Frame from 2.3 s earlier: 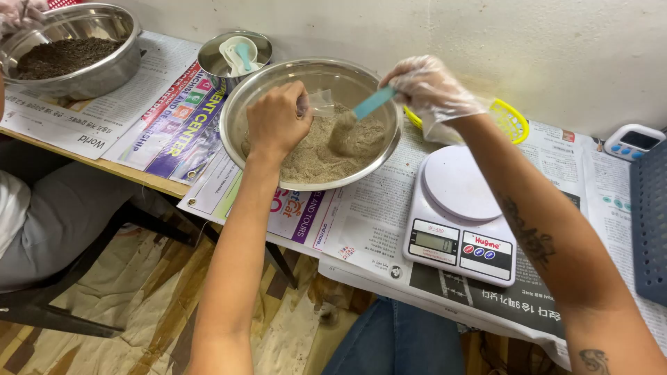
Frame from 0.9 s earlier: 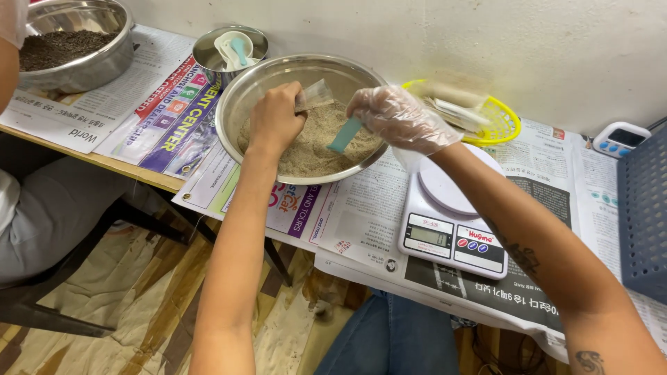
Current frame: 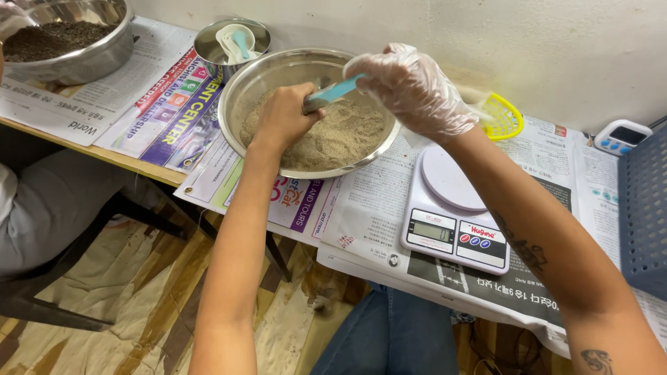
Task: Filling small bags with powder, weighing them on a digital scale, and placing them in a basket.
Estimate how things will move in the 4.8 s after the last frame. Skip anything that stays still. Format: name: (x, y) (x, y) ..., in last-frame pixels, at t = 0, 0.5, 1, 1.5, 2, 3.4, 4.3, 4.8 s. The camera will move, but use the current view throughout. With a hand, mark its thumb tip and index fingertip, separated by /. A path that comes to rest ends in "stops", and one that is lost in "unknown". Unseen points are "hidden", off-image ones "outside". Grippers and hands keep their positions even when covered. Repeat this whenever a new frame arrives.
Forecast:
light blue plastic measuring spoon: (335, 93) (357, 109) (331, 157) stops
small clear plastic bag of powder: (318, 95) (291, 63) (383, 78) (510, 126) (488, 146) (483, 157) (492, 154) (485, 155)
left hand: (325, 115)/(317, 111) (312, 70)/(314, 79) (390, 57)/(421, 57) (507, 144)/(502, 109) (476, 154)/(471, 141) (484, 153)/(480, 154) (484, 160)/(479, 154) (484, 159)/(477, 155)
right hand: (356, 74)/(345, 79) (380, 91)/(382, 98) (410, 114)/(418, 93) (494, 141)/(501, 137) (471, 153)/(479, 148) (492, 150)/(494, 152) (483, 154)/(487, 154) (494, 151)/(496, 151)

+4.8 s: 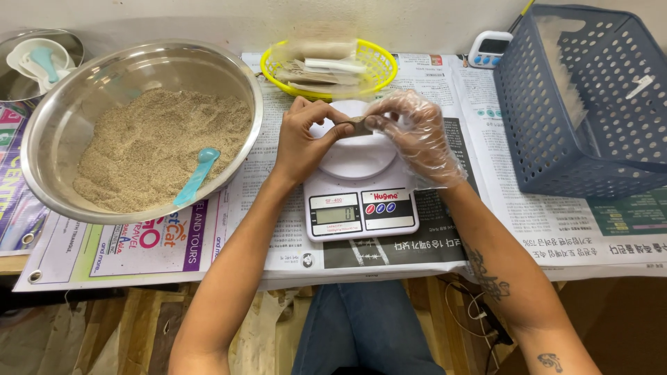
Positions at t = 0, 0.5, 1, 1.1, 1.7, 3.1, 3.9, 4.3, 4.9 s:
left hand: (355, 126)/(348, 123) (359, 122)/(351, 115) (344, 123)/(334, 91) (344, 125)/(334, 92) (338, 117)/(342, 100) (322, 101)/(327, 102) (339, 114)/(330, 117) (347, 103)/(346, 101) (356, 135)/(348, 127)
right hand: (360, 115)/(364, 113) (369, 111)/(369, 119) (362, 124)/(373, 99) (363, 125)/(375, 103) (369, 102)/(375, 99) (380, 106)/(378, 104) (358, 121)/(370, 96) (355, 121)/(362, 116) (363, 125)/(369, 119)

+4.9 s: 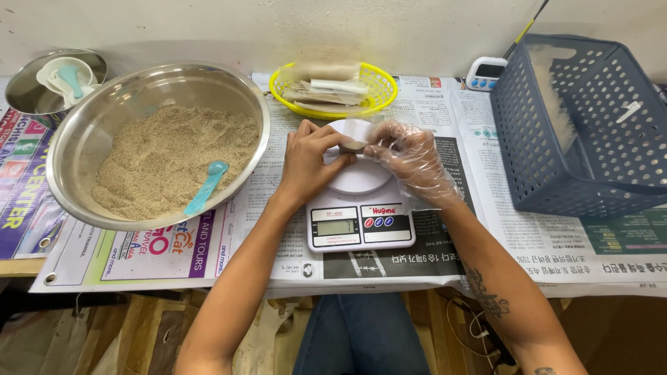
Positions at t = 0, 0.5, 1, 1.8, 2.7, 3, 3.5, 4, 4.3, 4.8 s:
light blue plastic measuring spoon: (206, 187) (206, 187) (215, 161) (230, 114) (155, 55) (144, 98) (161, 127) (196, 116) (216, 90) (217, 92)
small clear plastic bag of powder: (352, 143) (301, 127) (86, 115) (104, 130) (130, 133) (129, 139) (142, 144) (144, 146) (139, 140) (114, 120)
left hand: (357, 157)/(350, 149) (316, 148)/(313, 136) (109, 130)/(98, 119) (125, 150)/(117, 140) (144, 161)/(135, 147) (144, 162)/(136, 146) (137, 162)/(139, 147) (147, 163)/(144, 150) (142, 160)/(135, 146) (121, 147)/(111, 137)
right hand: (364, 148)/(370, 142) (333, 100)/(338, 84) (160, 223)/(161, 198) (213, 106)/(228, 109) (124, 16)/(150, 29) (111, 83)/(116, 80) (145, 115)/(145, 110) (207, 95)/(220, 107) (239, 77)/(241, 80) (217, 76)/(222, 90)

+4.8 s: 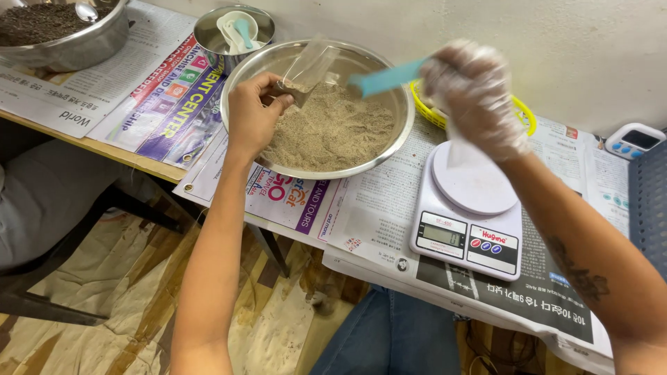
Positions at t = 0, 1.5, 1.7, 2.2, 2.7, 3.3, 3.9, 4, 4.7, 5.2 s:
light blue plastic measuring spoon: (389, 78) (384, 60) (400, 40) (347, 140) (343, 162) stops
small clear plastic bag of powder: (304, 76) (320, 89) (311, 82) (310, 76) (309, 65) (516, 93) (509, 154) (508, 158) (495, 165) (507, 162)
left hand: (294, 100)/(293, 89) (295, 99)/(303, 97) (287, 93)/(296, 92) (283, 90)/(290, 88) (303, 90)/(295, 87) (506, 135)/(481, 94) (502, 164)/(503, 149) (515, 159)/(510, 146) (507, 159)/(505, 157) (502, 164)/(498, 156)
right hand: (422, 64)/(421, 77) (432, 51)/(430, 59) (452, 38)/(453, 47) (369, 115)/(377, 133) (342, 172)/(354, 163) (501, 112)/(506, 102) (522, 145)/(524, 142) (514, 152)/(517, 148) (495, 168)/(506, 161) (515, 166)/(513, 174)

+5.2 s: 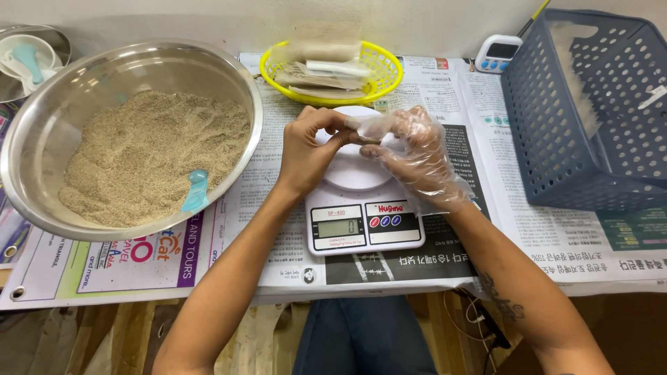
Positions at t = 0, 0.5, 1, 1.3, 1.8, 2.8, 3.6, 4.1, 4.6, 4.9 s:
small clear plastic bag of powder: (365, 131) (360, 128) (365, 134) (365, 132) (355, 133) (355, 147) stops
left hand: (363, 133)/(357, 125) (357, 123)/(353, 114) (363, 134)/(357, 126) (362, 136)/(354, 126) (352, 124)/(356, 123) (325, 116)/(306, 83) (326, 118)/(312, 89) (331, 118)/(327, 125) (355, 132)/(344, 135) (363, 128)/(360, 128)
right hand: (373, 134)/(376, 142) (366, 127)/(376, 123) (369, 126)/(380, 125) (371, 124)/(380, 120) (369, 135)/(383, 119) (395, 113)/(395, 119) (397, 117)/(396, 122) (391, 112)/(394, 130) (371, 128)/(376, 125) (372, 135)/(383, 116)

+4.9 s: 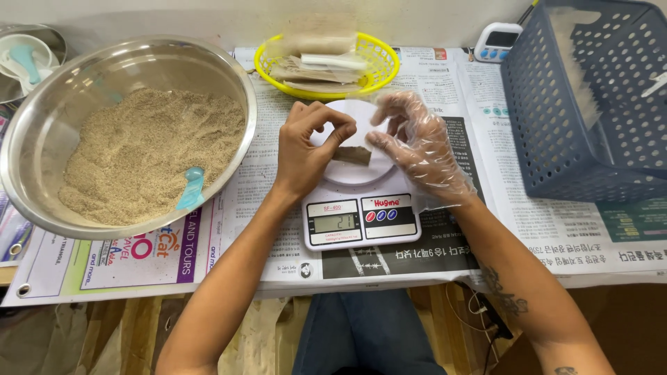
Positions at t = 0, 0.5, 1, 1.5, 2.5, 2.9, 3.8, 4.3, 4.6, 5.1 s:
small clear plastic bag of powder: (353, 144) (429, 136) outside (627, 142) hidden hidden hidden hidden hidden hidden
left hand: (357, 124)/(354, 124) (438, 124)/(422, 123) outside (595, 132)/(597, 127) (613, 142)/(624, 61) (591, 135)/(581, 85) (546, 121)/(573, 86) (598, 138)/(571, 87) (646, 138)/(629, 56) (379, 102)/(384, 96)
right hand: (366, 131)/(377, 111) (416, 153)/(422, 143) outside (644, 169)/(626, 169) (646, 170)/(613, 169) (595, 165)/(565, 167) (590, 113)/(573, 92) (594, 52)/(593, 91) outside/(645, 0) (426, 100)/(426, 93)

